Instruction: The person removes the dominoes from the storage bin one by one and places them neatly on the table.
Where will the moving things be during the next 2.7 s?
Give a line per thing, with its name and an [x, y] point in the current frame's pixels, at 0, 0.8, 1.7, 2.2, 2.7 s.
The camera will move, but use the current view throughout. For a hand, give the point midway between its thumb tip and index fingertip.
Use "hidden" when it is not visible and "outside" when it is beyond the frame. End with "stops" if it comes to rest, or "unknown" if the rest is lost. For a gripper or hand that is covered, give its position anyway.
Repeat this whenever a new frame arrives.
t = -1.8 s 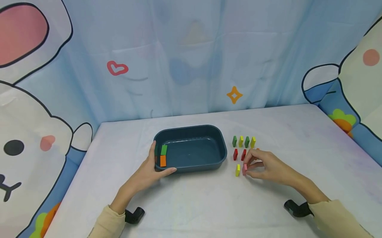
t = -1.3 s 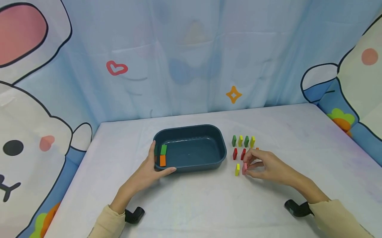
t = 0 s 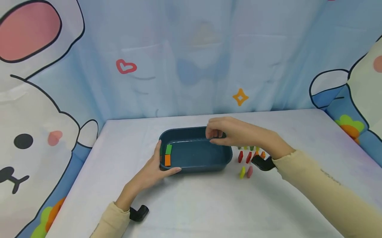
right hand: [220, 142] [183, 150] [182, 151] [186, 153] [191, 154]

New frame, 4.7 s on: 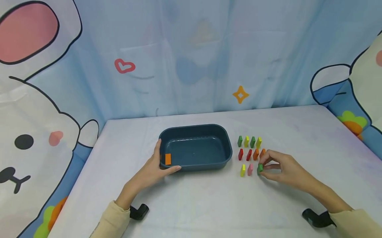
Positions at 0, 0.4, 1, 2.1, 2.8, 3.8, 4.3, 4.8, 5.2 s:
right hand: [269, 169] [268, 168] [268, 168] [233, 149] [183, 154] [183, 159] [183, 154] stops

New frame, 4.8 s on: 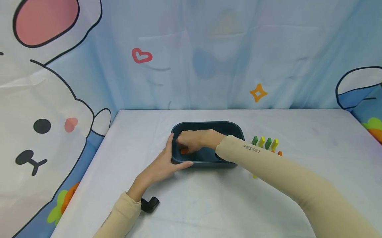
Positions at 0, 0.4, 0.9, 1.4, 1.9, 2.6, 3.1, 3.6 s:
orange domino: [184, 151] [184, 151] [188, 149] [222, 137] [281, 149] [286, 172] stops
right hand: [194, 152] [195, 153] [199, 149] [231, 139] [288, 152] [293, 174] stops

